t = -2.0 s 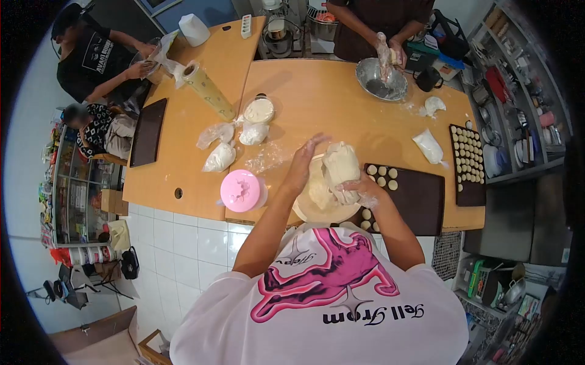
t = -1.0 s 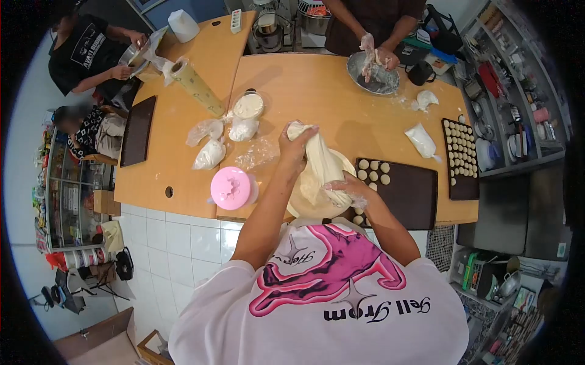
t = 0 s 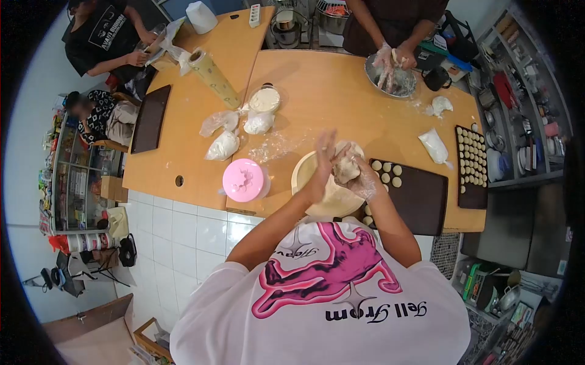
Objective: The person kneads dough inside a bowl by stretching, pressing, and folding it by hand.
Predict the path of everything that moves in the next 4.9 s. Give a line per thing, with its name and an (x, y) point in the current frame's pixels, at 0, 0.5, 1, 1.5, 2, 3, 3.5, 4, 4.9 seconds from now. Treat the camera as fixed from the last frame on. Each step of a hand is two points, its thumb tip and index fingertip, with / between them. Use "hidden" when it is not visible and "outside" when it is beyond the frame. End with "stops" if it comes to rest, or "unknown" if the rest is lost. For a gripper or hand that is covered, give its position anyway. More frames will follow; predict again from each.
large lump of pale dough: (346, 166) (339, 162) (329, 156) (352, 158) (353, 170) (334, 147) (347, 163) (343, 166) (346, 161)
left hand: (330, 179)/(329, 132) (345, 139)/(338, 144) (321, 121)/(327, 133) (300, 132)/(341, 122) (364, 170)/(359, 151) (327, 114)/(319, 112) (304, 142)/(327, 124) (346, 146)/(337, 151) (329, 127)/(349, 126)
right hand: (354, 153)/(340, 151) (329, 181)/(336, 157) (357, 176)/(348, 146) (356, 172)/(337, 166) (369, 173)/(333, 175) (346, 170)/(339, 168) (348, 158)/(340, 154) (326, 187)/(334, 168) (338, 175)/(334, 158)

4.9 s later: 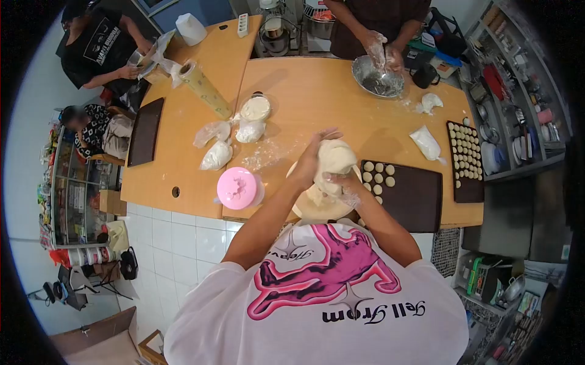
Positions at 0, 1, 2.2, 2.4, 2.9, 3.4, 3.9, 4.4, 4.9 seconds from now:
large lump of pale dough: (335, 163) (330, 160) (337, 165) (341, 168) (329, 147) (325, 148) (344, 157) (334, 171) (330, 176)
left hand: (316, 131)/(336, 129) (324, 158)/(323, 137) (303, 127)/(339, 127) (335, 167)/(354, 146) (332, 111)/(326, 110) (320, 121)/(307, 107) (280, 148)/(298, 124) (322, 157)/(326, 155) (348, 195)/(340, 148)
right hand: (327, 177)/(323, 161) (342, 171)/(326, 152) (342, 188)/(323, 166) (346, 188)/(324, 169) (325, 182)/(322, 158) (333, 163)/(324, 163) (348, 166)/(337, 156) (320, 205)/(325, 148) (328, 184)/(332, 161)

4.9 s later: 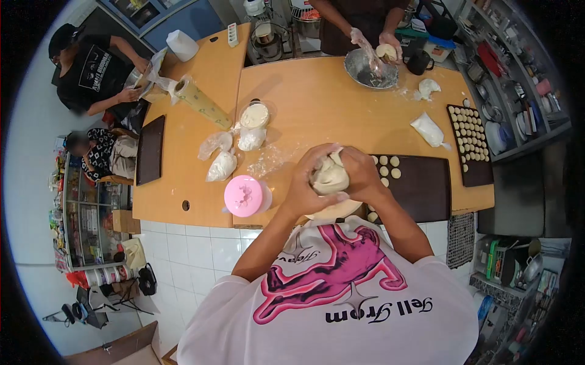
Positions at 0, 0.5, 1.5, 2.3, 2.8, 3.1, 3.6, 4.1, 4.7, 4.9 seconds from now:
large lump of pale dough: (329, 174) (325, 164) (346, 149) (319, 157) (324, 152) (323, 153) (325, 150) (317, 161) (322, 162) (323, 158)
left hand: (348, 192)/(335, 145) (325, 145)/(320, 156) (318, 132)/(323, 120) (294, 131)/(305, 131) (307, 126)/(311, 126) (323, 131)/(317, 132) (307, 128)/(318, 121) (304, 131)/(307, 142) (305, 119)/(310, 137) (299, 114)/(310, 126)
right hand: (330, 183)/(331, 159) (327, 184)/(328, 147) (351, 165)/(338, 157) (321, 181)/(316, 145) (321, 171)/(330, 152) (325, 175)/(336, 143) (323, 185)/(321, 155) (331, 181)/(329, 156) (313, 187)/(319, 152) (318, 178)/(321, 151)

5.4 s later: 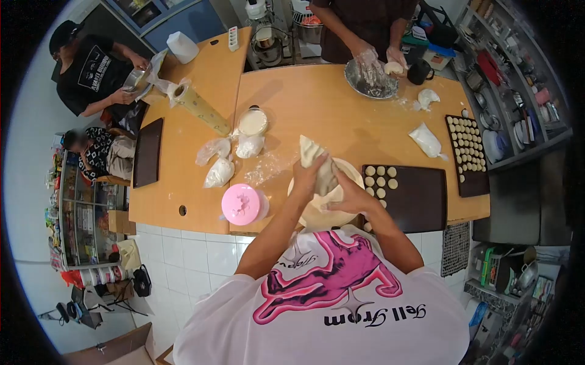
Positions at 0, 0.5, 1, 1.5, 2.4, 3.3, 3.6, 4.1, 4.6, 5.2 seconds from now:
large lump of pale dough: (320, 168) (323, 168) (317, 163) (320, 164) (315, 166) (308, 153) (308, 145) (306, 153) (318, 160) (315, 173)
left hand: (326, 156)/(323, 153) (319, 151)/(320, 147) (306, 126)/(308, 132) (293, 131)/(314, 131) (308, 130)/(308, 143) (307, 132)/(298, 130) (308, 123)/(300, 124) (274, 112)/(295, 106) (287, 128)/(298, 125) (274, 125)/(284, 143)
right hand: (325, 208)/(332, 161) (316, 203)/(318, 172) (324, 198)/(324, 188) (330, 197)/(342, 162) (317, 192)/(316, 181) (330, 178)/(336, 143) (313, 191)/(312, 165) (317, 200)/(310, 177) (340, 195)/(340, 174) (335, 208)/(332, 187)

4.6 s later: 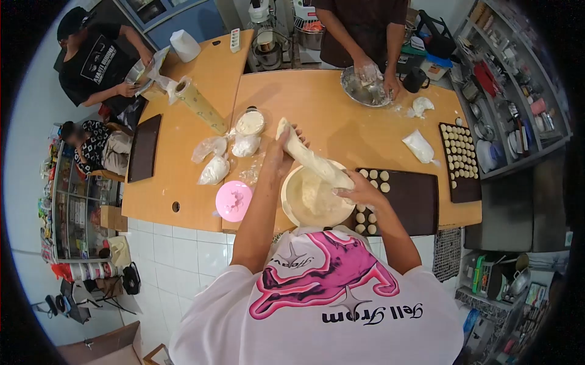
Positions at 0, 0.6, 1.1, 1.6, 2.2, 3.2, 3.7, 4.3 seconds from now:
large lump of pale dough: (313, 159) (309, 172) (302, 169) (318, 158) (324, 142) (315, 157) (305, 149) (307, 144)
left hand: (284, 127)/(295, 125) (271, 124)/(281, 141) (258, 129)/(268, 140) (301, 112)/(310, 144) (288, 114)/(310, 115) (321, 143)/(324, 138) (310, 128)/(309, 134) (313, 122)/(312, 118)
right hand: (334, 193)/(334, 174) (328, 206)/(325, 187) (325, 207)/(327, 194) (302, 186)/(311, 163) (322, 174)/(322, 159) (323, 192)/(323, 170) (304, 189)/(309, 179) (317, 192)/(311, 174)

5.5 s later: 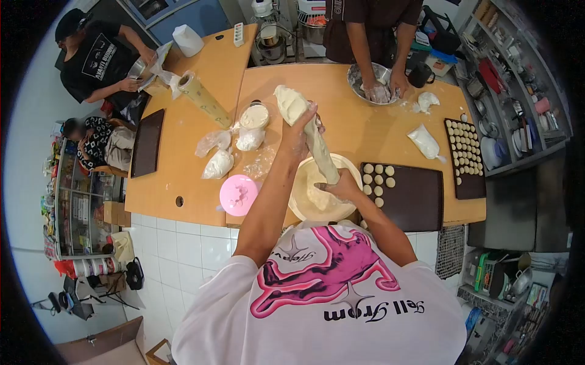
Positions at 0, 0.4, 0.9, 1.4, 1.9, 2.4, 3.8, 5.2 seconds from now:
large lump of pale dough: (311, 132) (311, 135) (307, 133) (314, 130) (320, 133) (329, 131) (315, 149) (328, 164)
left hand: (312, 105)/(312, 105) (312, 105)/(309, 104) (307, 102)/(306, 102) (330, 119)/(324, 116) (338, 122)/(331, 120) (347, 129)/(341, 125) (294, 136)/(326, 130) (333, 140)/(333, 147)
right hand: (317, 186)/(323, 177) (325, 194)/(323, 182) (317, 188)/(319, 182) (320, 179)/(332, 142) (309, 179)/(313, 164) (316, 169)/(320, 149) (318, 172)/(321, 159) (320, 179)/(318, 171)

